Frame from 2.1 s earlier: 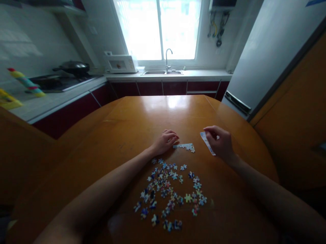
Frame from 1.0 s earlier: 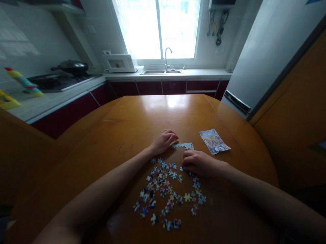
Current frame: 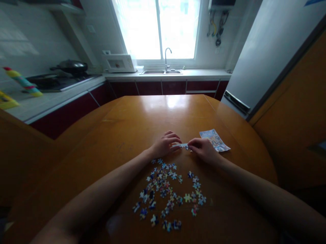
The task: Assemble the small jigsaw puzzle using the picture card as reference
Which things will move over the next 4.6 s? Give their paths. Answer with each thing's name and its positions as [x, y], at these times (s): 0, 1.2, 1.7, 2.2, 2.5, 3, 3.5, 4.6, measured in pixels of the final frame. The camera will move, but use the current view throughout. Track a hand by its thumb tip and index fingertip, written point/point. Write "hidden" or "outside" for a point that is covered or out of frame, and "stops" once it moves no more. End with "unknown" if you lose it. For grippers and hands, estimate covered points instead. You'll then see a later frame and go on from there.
right hand: [189, 148]/[187, 148] [193, 144]/[189, 144] [192, 146]/[187, 146] [192, 146]/[187, 146] [192, 146]/[187, 147] [191, 146]/[186, 147] [192, 148]/[185, 150] [185, 145]/[185, 141]

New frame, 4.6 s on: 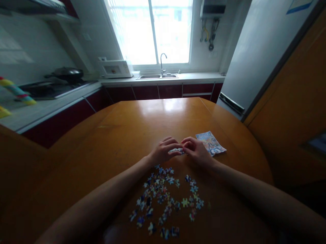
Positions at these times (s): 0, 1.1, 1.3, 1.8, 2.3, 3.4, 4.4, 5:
small light blue jigsaw piece: [183, 146] [190, 143] [187, 145] [185, 150] [186, 150] [186, 151] [186, 151] hidden
left hand: [182, 154]/[184, 148] [179, 152]/[179, 153] [179, 153]/[180, 153] [179, 153]/[181, 153] [179, 153]/[182, 152] [179, 152]/[181, 151] [177, 151]/[182, 149] [164, 140]/[170, 143]
right hand: [181, 149]/[182, 145] [190, 142]/[188, 143] [189, 146]/[186, 146] [188, 150]/[183, 151] [188, 150]/[184, 151] [188, 150]/[183, 151] [188, 150]/[183, 151] [194, 142]/[189, 142]

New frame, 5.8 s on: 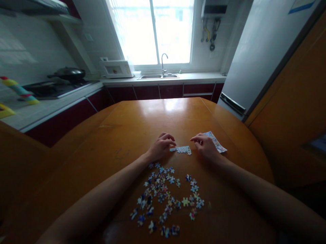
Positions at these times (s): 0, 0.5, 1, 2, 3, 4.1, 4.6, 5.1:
small pale blue-green jigsaw piece: [172, 180] [172, 180] [172, 180] [172, 180] [173, 179] [175, 180] [174, 148] [175, 149]
left hand: [171, 144]/[177, 147] [169, 148]/[179, 152] [168, 148]/[179, 151] [168, 140]/[173, 142] [170, 180]/[175, 179] [171, 180]/[174, 183] [175, 149]/[177, 149] [176, 150]/[177, 150]
right hand: [195, 142]/[190, 142] [186, 151]/[182, 154] [190, 150]/[184, 153] [187, 149]/[183, 150] [190, 147]/[186, 148] stops

